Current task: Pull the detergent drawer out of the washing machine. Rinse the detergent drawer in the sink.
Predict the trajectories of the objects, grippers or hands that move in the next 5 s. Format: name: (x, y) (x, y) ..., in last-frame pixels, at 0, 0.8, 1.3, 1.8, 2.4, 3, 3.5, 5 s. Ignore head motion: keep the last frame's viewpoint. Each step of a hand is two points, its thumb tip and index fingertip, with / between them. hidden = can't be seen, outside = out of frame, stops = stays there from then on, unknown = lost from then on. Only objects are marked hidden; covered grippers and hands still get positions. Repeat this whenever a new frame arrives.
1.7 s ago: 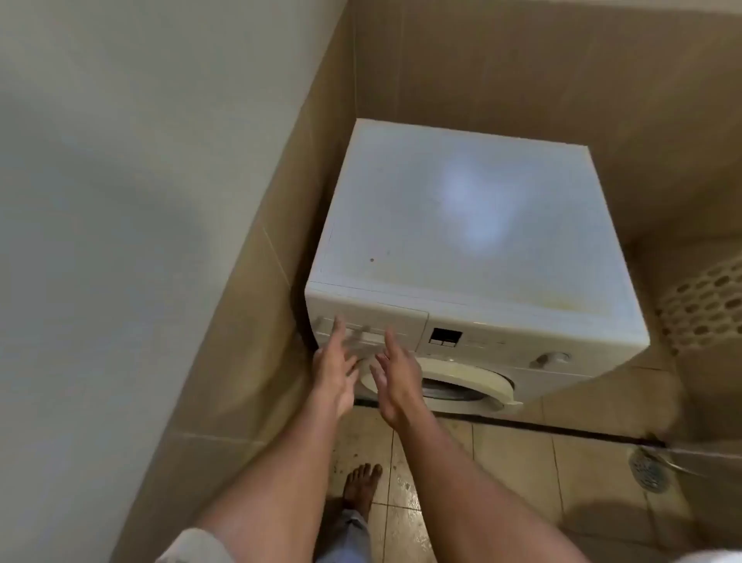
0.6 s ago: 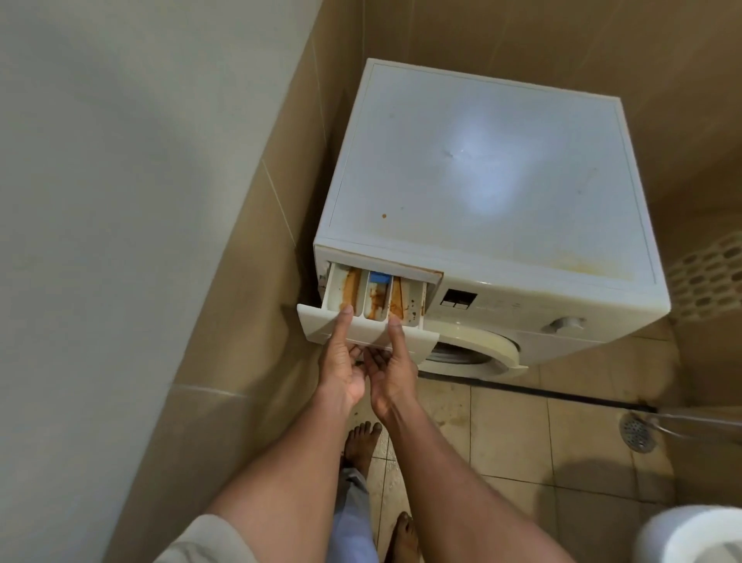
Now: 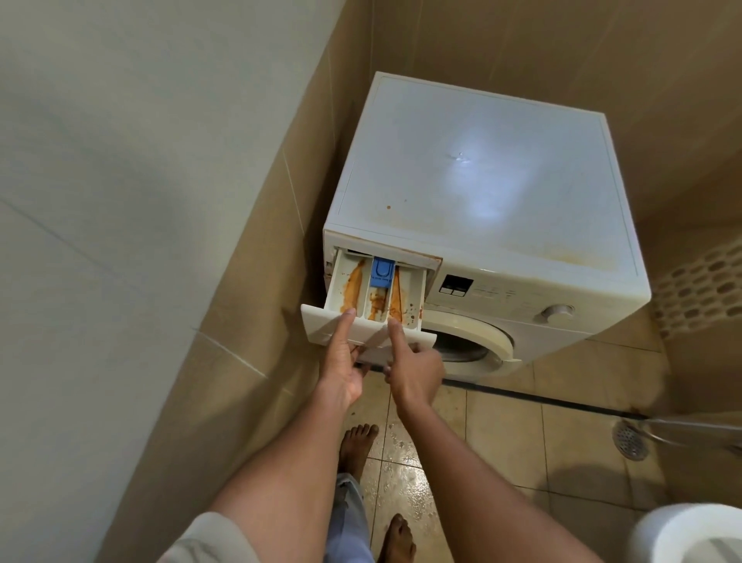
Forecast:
white detergent drawer with blue insert: (374, 300) (368, 296) (366, 293) (364, 293) (363, 318) (520, 391) outside hidden
left hand: (361, 314)/(353, 324) (374, 320)/(361, 322) (370, 315)/(361, 319) (367, 317)/(357, 321) (360, 361)/(357, 351) (483, 450)/(490, 421) outside unknown
right hand: (393, 321)/(390, 346) (374, 306)/(381, 274) (371, 301)/(383, 268) (366, 304)/(379, 272) (370, 341)/(379, 294) (541, 442)/(553, 429) outside unknown

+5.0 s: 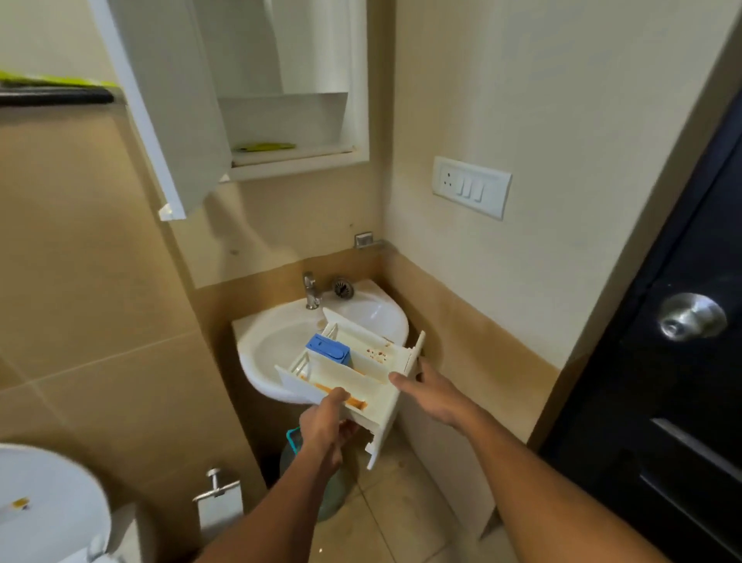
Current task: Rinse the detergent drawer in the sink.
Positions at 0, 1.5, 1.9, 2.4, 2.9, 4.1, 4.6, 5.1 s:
white detergent drawer with blue insert: (351, 376) (315, 333) (325, 329) (323, 332) (331, 327) (350, 315) stops
left hand: (351, 398)/(344, 401) (329, 344)/(325, 345) (338, 340)/(339, 339) (337, 343)/(330, 343) (341, 337)/(339, 338) (308, 300)/(307, 304) (306, 288)/(312, 280) (319, 271)/(312, 273)
right hand: (393, 372)/(408, 355) (312, 277)/(310, 276) (311, 278)/(308, 276) (311, 277)/(309, 276) (309, 283)/(312, 286) (364, 322)/(361, 320) (358, 319)/(362, 321) (357, 313)/(361, 315)

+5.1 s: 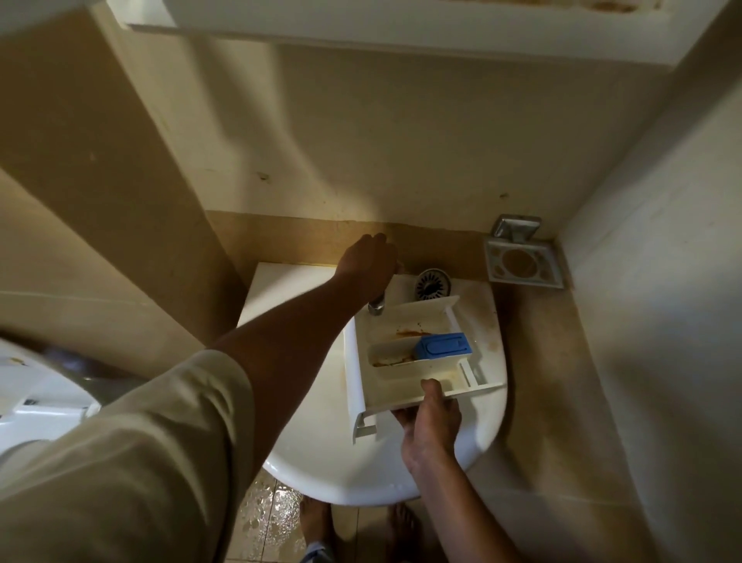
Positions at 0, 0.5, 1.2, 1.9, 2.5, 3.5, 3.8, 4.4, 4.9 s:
white detergent drawer with blue insert: (409, 360) (386, 379) (380, 399) (397, 390) (419, 405) (362, 400) (376, 408) (354, 361) (355, 350)
left hand: (399, 260)/(390, 252) (399, 260)/(389, 256) (390, 277)/(387, 270) (336, 293)/(317, 273) (342, 383)/(350, 383) (331, 452)/(324, 434) (346, 424)/(354, 420) (369, 387)/(356, 371) (396, 380)/(372, 361)
right hand: (418, 381)/(428, 376) (397, 399)/(398, 389) (425, 393)/(414, 396) (422, 357)/(418, 362) (402, 354)/(422, 339) (422, 389)/(419, 373) (433, 374)/(427, 366) (384, 324)/(385, 312) (367, 265)/(381, 258)

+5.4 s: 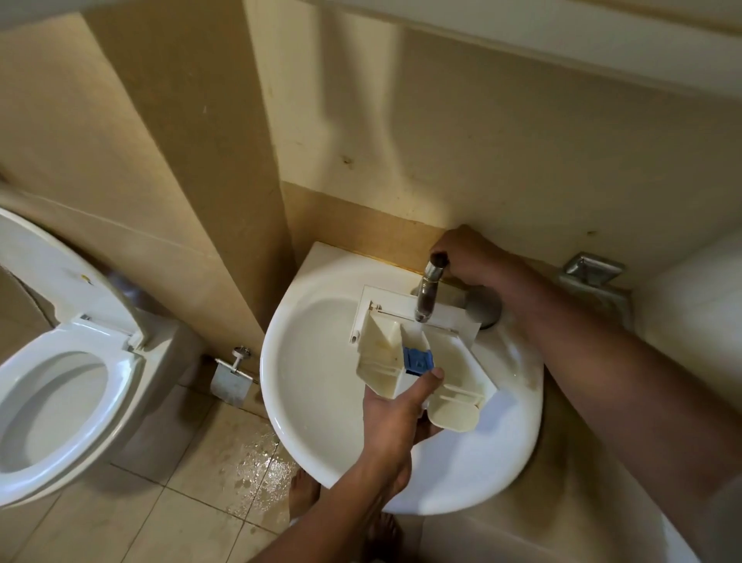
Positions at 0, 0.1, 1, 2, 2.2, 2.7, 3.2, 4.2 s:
white detergent drawer with blue insert: (420, 358) (424, 354) (394, 382) (388, 392) (394, 382) stops
left hand: (443, 378)/(418, 354) (447, 371)/(420, 350) (388, 441)/(381, 423) (390, 425)/(397, 463) (388, 387)/(403, 421) (406, 334)/(419, 335) (403, 335)/(411, 330) (377, 360)/(390, 374)
right hand: (452, 267)/(439, 273) (453, 266)/(442, 274) (453, 268)/(439, 270) (461, 304)/(459, 289) (424, 350)/(421, 346) (418, 336)/(409, 332) (421, 335)/(408, 328) (414, 355)/(413, 350)

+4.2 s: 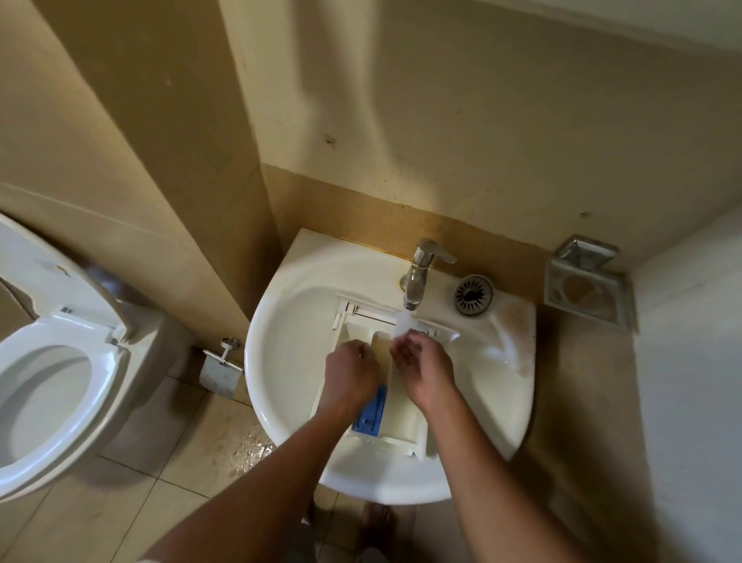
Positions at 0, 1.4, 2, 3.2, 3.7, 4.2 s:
white detergent drawer with blue insert: (385, 381) (385, 381) (385, 381) (431, 393) (421, 363) (407, 358)
left hand: (364, 349)/(378, 363) (375, 326)/(385, 338) (387, 326)/(393, 332) (409, 369)/(406, 390) (383, 363)/(384, 376) (363, 361)/(359, 365)
right hand: (403, 343)/(402, 338) (403, 328)/(398, 323) (390, 333)/(382, 330) (429, 374)/(446, 391) (400, 373)/(441, 348) (448, 252)/(450, 250)

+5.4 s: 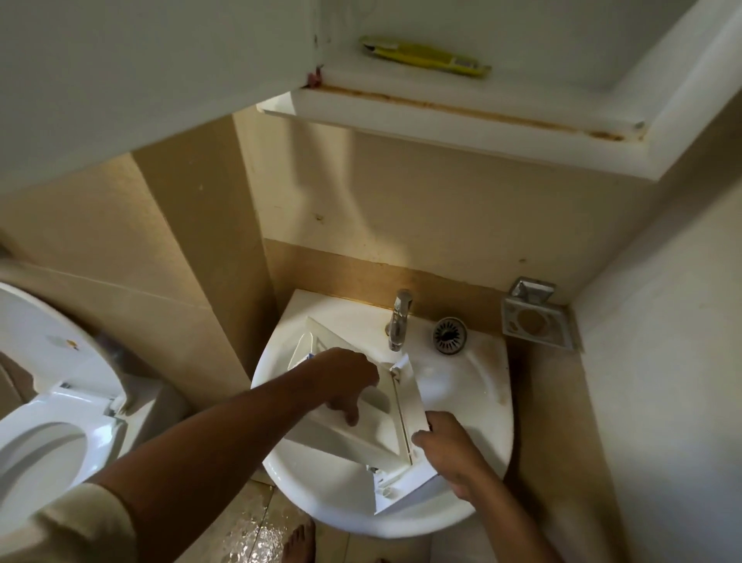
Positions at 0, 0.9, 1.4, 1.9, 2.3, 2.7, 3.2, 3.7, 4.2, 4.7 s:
white detergent drawer with blue insert: (365, 420) (389, 415) (406, 391) (409, 396) (401, 411) (369, 427) (360, 423) (373, 409) (390, 424) (394, 431)
left hand: (354, 421)/(372, 380) (342, 374)/(357, 368) (312, 378)/(365, 361) (314, 380)/(366, 357) (319, 417)/(333, 408) (323, 408)/(321, 411) (354, 428)/(338, 422) (379, 413)/(359, 424) (388, 420)/(374, 433) (383, 416)/(376, 422)
right hand: (420, 443)/(409, 447) (441, 467)/(446, 434) (446, 416)/(456, 406) (453, 421)/(464, 402) (455, 436)/(454, 422) (403, 453)/(406, 431) (390, 290)/(404, 313) (408, 305)/(408, 301) stops

